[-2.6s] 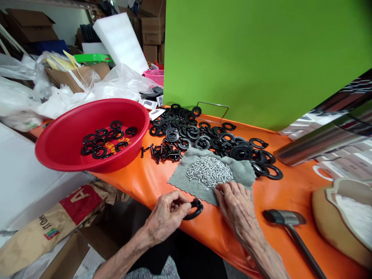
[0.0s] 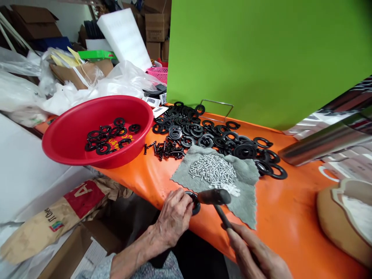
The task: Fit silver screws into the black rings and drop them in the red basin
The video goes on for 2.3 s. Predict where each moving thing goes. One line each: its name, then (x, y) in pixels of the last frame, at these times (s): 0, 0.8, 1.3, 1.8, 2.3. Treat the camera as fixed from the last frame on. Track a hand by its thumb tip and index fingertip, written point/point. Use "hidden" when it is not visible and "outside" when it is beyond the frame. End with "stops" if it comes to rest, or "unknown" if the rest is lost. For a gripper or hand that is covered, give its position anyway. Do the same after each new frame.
black plastic ring with pin: (192, 204) (191, 203) (198, 210) (196, 208) (197, 213)
left hand: (189, 202)/(193, 208) (189, 202)/(194, 209) (197, 205)/(198, 211) (195, 204)/(193, 210) (193, 207)/(193, 214)

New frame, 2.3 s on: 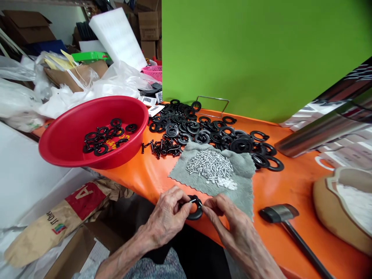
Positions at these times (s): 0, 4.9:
black plastic ring with pin: (194, 208) (190, 200)

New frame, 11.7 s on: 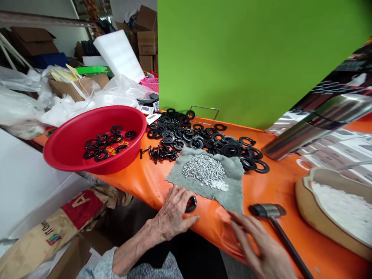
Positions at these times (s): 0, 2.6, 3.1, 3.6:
black rubber mallet: (272, 219) (216, 197) (249, 208) (286, 219)
black plastic ring with pin: (189, 204) (190, 199) (143, 154) (114, 140)
left hand: (196, 215)/(196, 200) (192, 204)/(191, 201) (151, 155)/(154, 151) (122, 139)/(122, 136)
right hand: (227, 223)/(220, 210) (221, 227)/(212, 208) unknown

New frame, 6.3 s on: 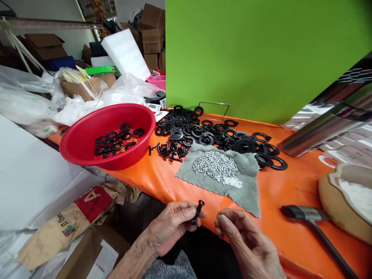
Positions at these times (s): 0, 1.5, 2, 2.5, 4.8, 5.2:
black plastic pin: (198, 212) hidden hidden hidden (209, 200) (210, 200)
left hand: (200, 209)/(206, 219) (209, 137)/(207, 135) (204, 184)/(212, 186) (209, 213)/(213, 199) (206, 202)/(210, 208) (205, 202)/(210, 207)
right hand: (219, 217)/(217, 220) (227, 174)/(223, 171) unknown

